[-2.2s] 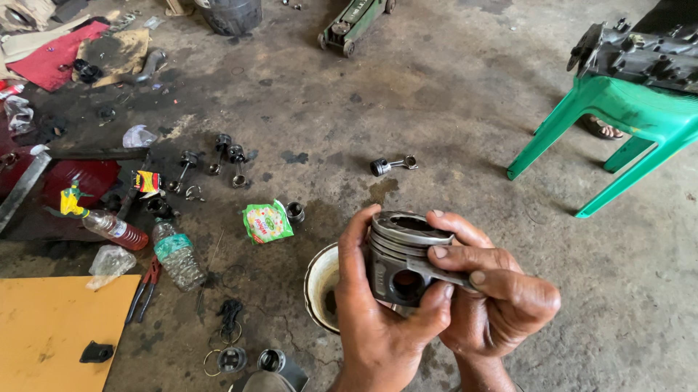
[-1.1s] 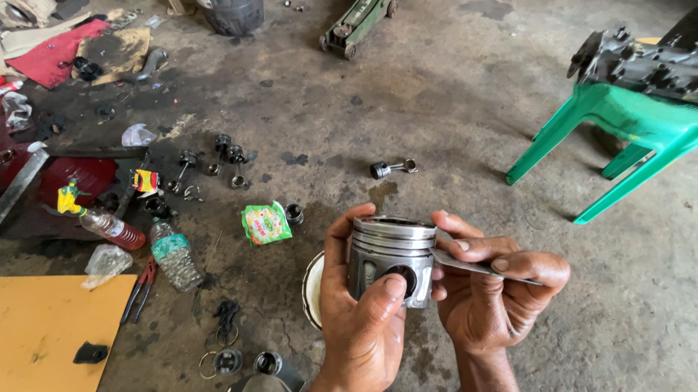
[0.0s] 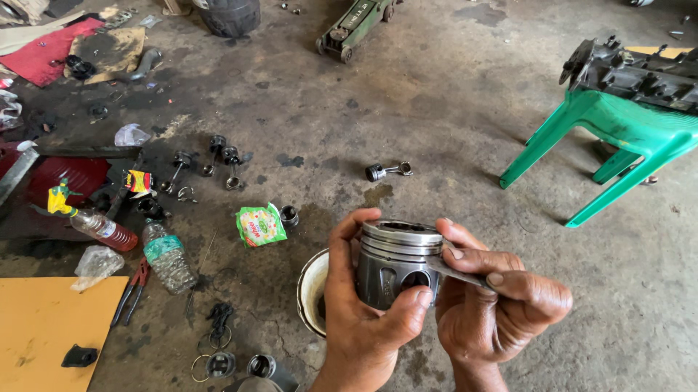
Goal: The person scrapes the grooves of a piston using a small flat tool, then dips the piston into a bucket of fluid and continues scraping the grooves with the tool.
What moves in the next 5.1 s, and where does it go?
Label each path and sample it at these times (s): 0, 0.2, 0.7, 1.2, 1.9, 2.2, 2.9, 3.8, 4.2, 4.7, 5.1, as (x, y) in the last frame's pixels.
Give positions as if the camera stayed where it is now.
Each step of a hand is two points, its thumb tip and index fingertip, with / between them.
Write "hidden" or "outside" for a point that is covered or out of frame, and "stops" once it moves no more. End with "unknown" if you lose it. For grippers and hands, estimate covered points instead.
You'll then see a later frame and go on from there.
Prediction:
grooved metal piston: (399, 264) (401, 264) (404, 262) (395, 262) (390, 261) (398, 267) (397, 249) (409, 261) (383, 248) (381, 250) (376, 252)
thin flat metal scraper: (471, 278) (470, 275) (449, 268) (482, 265) (464, 269) (467, 275) (470, 252) (455, 272) (415, 272) (468, 262) (455, 268)
left hand: (422, 293)/(378, 212) (414, 292)/(384, 216) (443, 288)/(381, 210) (441, 290)/(367, 210) (439, 283)/(355, 211) (445, 285)/(367, 216) (418, 268)/(388, 212) (443, 289)/(388, 214) (427, 262)/(340, 209) (427, 265)/(342, 209) (419, 266)/(331, 208)
right hand: (483, 281)/(501, 282) (484, 275)/(503, 277) (467, 266)/(482, 265) (486, 268)/(496, 262) (474, 263)/(492, 269) (475, 265)/(490, 276) (475, 254)/(481, 252) (468, 273)/(482, 275) (430, 267)/(446, 277) (472, 261)/(478, 260) (459, 263)/(472, 267)

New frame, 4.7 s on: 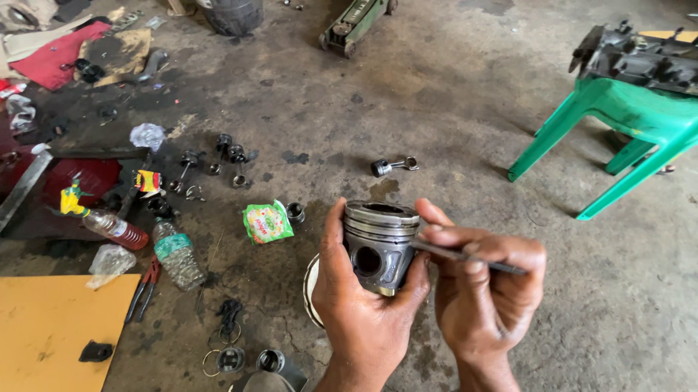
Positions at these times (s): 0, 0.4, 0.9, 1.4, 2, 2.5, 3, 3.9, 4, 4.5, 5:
grooved metal piston: (380, 246) (374, 248) (393, 252) (394, 254) (406, 261) (401, 260) (386, 251) (400, 264) (402, 264) (409, 264) (392, 259)
thin flat metal scraper: (467, 257) (454, 263) (469, 263) (475, 255) (469, 273) (441, 272) (481, 255) (474, 270) (461, 271) (487, 263) (486, 263)
left hand: (426, 260)/(339, 205) (418, 262)/(328, 205) (443, 276)/(353, 204) (393, 268)/(396, 209) (436, 290)/(390, 212) (444, 282)/(370, 208) (432, 277)/(359, 205) (450, 289)/(368, 213) (451, 288)/(369, 213) (452, 293)/(384, 213) (409, 282)/(380, 211)
right hand: (470, 255)/(477, 254) (458, 258)/(471, 262) (475, 256)/(488, 261) (477, 258)/(492, 250) (486, 263)/(501, 274) (452, 280)/(485, 276) (479, 256)/(488, 248) (483, 262)/(496, 270) (477, 269)/(494, 272) (488, 258)/(494, 257) (489, 266)/(497, 261)

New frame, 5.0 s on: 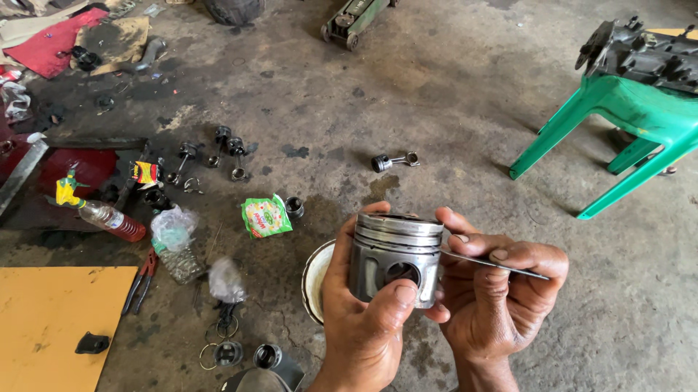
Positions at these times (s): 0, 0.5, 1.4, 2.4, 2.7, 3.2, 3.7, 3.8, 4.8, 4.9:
grooved metal piston: (396, 259) (416, 266) (412, 255) (408, 254) (394, 254) (404, 259) (406, 265) (408, 264) (405, 257) (406, 258)
thin flat metal scraper: (494, 265) (489, 277) (427, 263) (518, 260) (498, 268) (501, 275) (495, 280) (494, 279) (500, 269) (501, 269)
left hand: (414, 285)/(384, 208) (448, 294)/(401, 213) (430, 257)/(374, 208) (428, 299)/(376, 201) (430, 296)/(356, 197) (445, 301)/(370, 202) (465, 290)/(368, 217) (462, 284)/(369, 217) (416, 300)/(378, 199) (419, 302)/(380, 200)
right hand: (498, 268)/(505, 262) (495, 268)/(514, 272) (451, 261)/(461, 270) (519, 262)/(520, 261) (503, 276)/(512, 265) (503, 268)/(520, 273) (508, 272)/(522, 280) (505, 274)/(519, 280) (501, 269)/(515, 265) (503, 270)/(517, 268)

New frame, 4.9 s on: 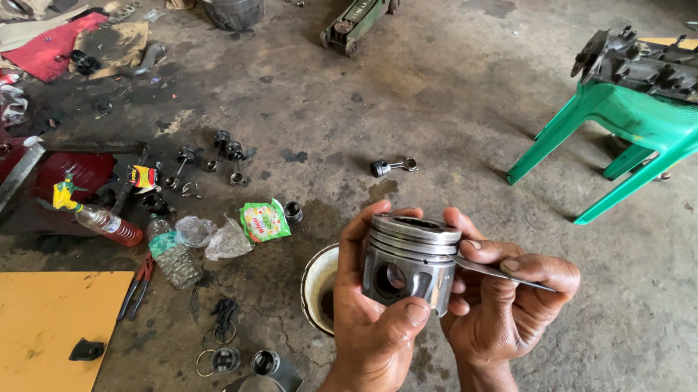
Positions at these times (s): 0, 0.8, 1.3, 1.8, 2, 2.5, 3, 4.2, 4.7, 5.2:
grooved metal piston: (410, 264) (421, 273) (422, 271) (429, 272) (415, 260) (409, 263) (416, 271) (413, 270) (419, 271) (433, 279)
thin flat metal scraper: (503, 274) (507, 293) (482, 290) (494, 288) (518, 268) (505, 279) (500, 289) (518, 279) (508, 290) (472, 299)
left hand: (423, 307)/(383, 206) (464, 320)/(389, 214) (471, 296)/(382, 219) (476, 302)/(397, 224) (446, 306)/(384, 206) (449, 309)/(375, 208) (466, 300)/(383, 229) (444, 320)/(385, 218) (445, 317)/(396, 213) (472, 308)/(412, 237)
right hand: (504, 276)/(519, 273) (516, 287)/(539, 295) (491, 296)/(523, 294) (505, 283)/(527, 278) (524, 275)/(537, 265) (511, 278)/(525, 277) (514, 279)/(535, 288) (537, 288)/(543, 275) (528, 290)/(547, 283) (509, 298)/(528, 296)

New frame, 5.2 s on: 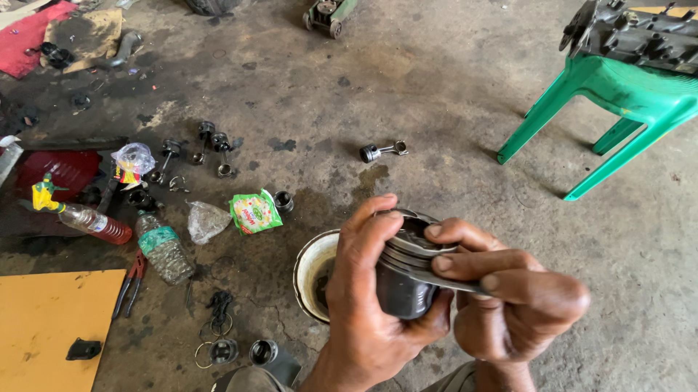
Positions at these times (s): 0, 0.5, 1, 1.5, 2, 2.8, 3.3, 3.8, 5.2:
grooved metal piston: (412, 265) (400, 259) (398, 257) (401, 260) (393, 262) (413, 267) (412, 267) (406, 245) (405, 255)
thin flat metal scraper: (453, 283) (494, 268) (489, 267) (492, 270) (477, 278) (470, 284) (466, 285) (470, 245) (466, 276)
left hand: (454, 292)/(388, 223) (437, 303)/(375, 207) (413, 297)/(384, 199) (374, 289)/(394, 197) (349, 281)/(394, 200) (441, 311)/(395, 209) (446, 294)/(387, 227) (442, 290)/(389, 197) (440, 285)/(385, 208)
right hand: (489, 281)/(509, 278) (513, 272)/(535, 261) (516, 267)/(549, 265) (511, 272)/(545, 265) (505, 278)/(533, 273) (505, 297)/(532, 290) (501, 291)/(518, 295) (493, 255)/(518, 257) (493, 278)/(520, 274)

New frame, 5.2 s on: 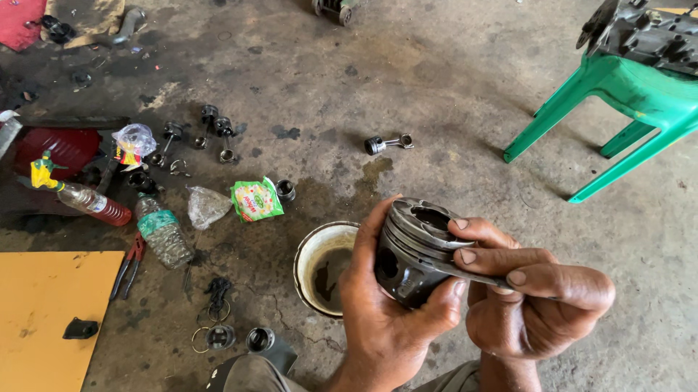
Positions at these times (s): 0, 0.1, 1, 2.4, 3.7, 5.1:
thin flat metal scraper: (482, 278) (483, 275) (494, 261) (497, 263) (461, 276) (451, 274)
left hand: (457, 286)/(400, 203) (458, 284)/(398, 201) (451, 271)/(385, 190) (449, 275)/(394, 195) (457, 264)/(382, 202) (453, 257)/(381, 202)
right hand: (512, 281)/(539, 278) (515, 278)/(543, 275) (514, 264)/(532, 260) (517, 264)/(540, 262) (500, 269)/(524, 283) (490, 270)/(508, 285)

